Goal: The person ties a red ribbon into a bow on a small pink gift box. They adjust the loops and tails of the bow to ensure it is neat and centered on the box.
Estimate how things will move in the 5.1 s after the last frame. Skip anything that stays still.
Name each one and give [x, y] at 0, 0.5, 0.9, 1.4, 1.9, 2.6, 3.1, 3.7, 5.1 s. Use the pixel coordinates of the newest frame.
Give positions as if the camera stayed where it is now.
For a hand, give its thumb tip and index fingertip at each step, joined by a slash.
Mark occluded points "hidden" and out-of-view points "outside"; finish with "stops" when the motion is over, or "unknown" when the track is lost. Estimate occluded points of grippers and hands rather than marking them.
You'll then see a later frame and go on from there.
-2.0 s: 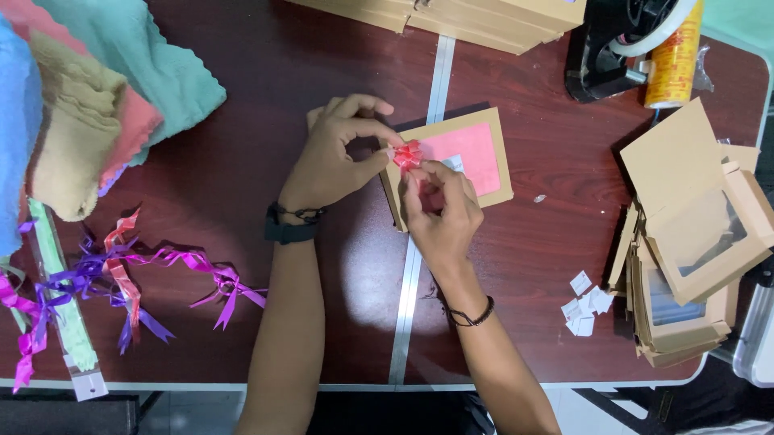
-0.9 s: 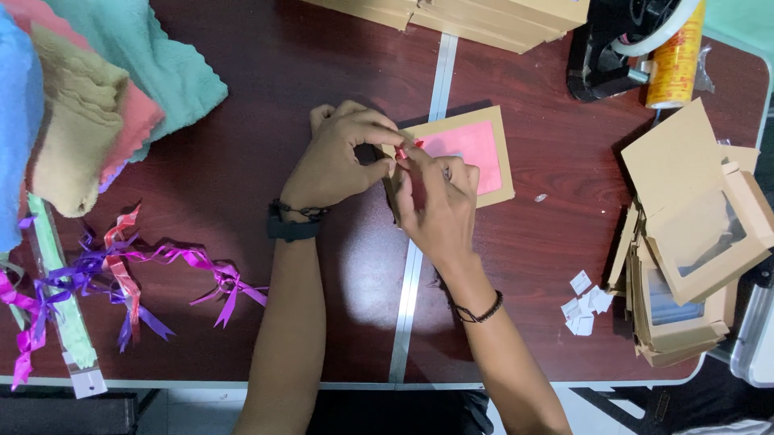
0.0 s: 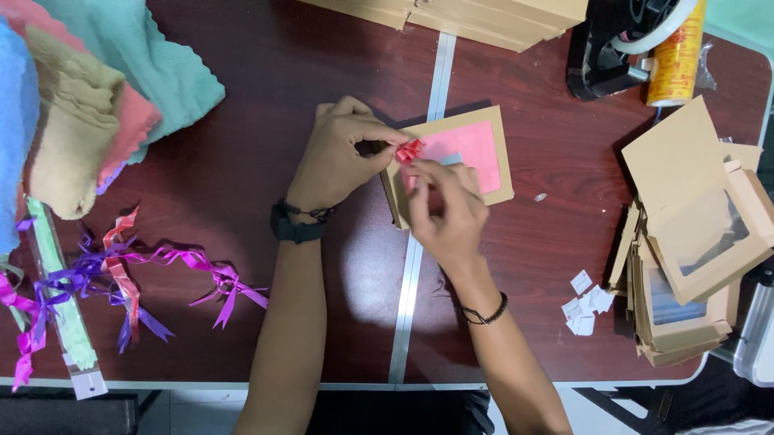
cardboard gift box with pink window: [449, 166] [449, 166] [448, 166] [450, 167] [463, 158] [498, 158] [498, 159] [500, 157] [471, 169]
red ribbon bow: [410, 151] [405, 154] [408, 156] [416, 152] [428, 132] [464, 145] [465, 150] [462, 145] [437, 138]
left hand: [395, 149]/[409, 142] [392, 152]/[407, 146] [405, 150]/[403, 135] [414, 152]/[402, 136] [421, 142]/[425, 102] [456, 156]/[460, 117] [446, 166]/[460, 111] [457, 153]/[461, 96] [437, 146]/[434, 93]
right hand: [423, 178]/[414, 167] [412, 157]/[412, 151] [408, 160]/[413, 153] [477, 156]/[509, 132] [499, 148]/[506, 126] [473, 152]/[478, 140] [469, 153]/[478, 143] [466, 153]/[474, 144] [518, 155]/[521, 126]

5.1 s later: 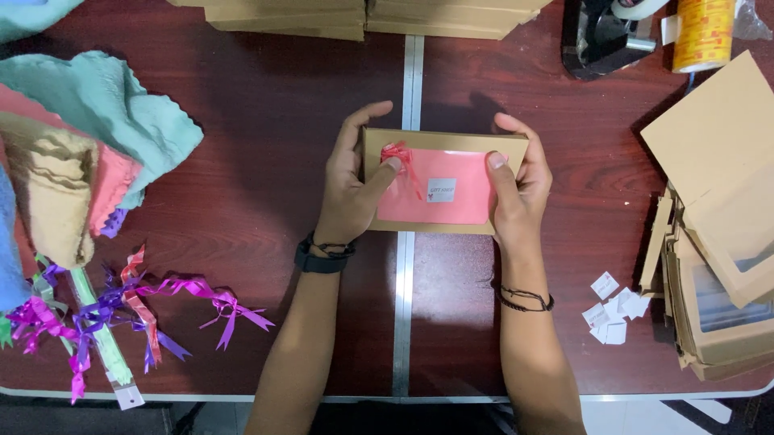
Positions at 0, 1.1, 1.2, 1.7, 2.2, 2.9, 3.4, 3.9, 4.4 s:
red ribbon bow: [395, 156] [394, 157] [394, 155] [401, 145] stops
left hand: [396, 164]/[386, 109] [378, 164]/[373, 99] [375, 155]/[365, 100] [403, 155]/[388, 140] [398, 147]/[390, 140] [394, 150]/[398, 153] [389, 146]/[394, 151] [393, 149]/[392, 151] [402, 149]/[399, 148]

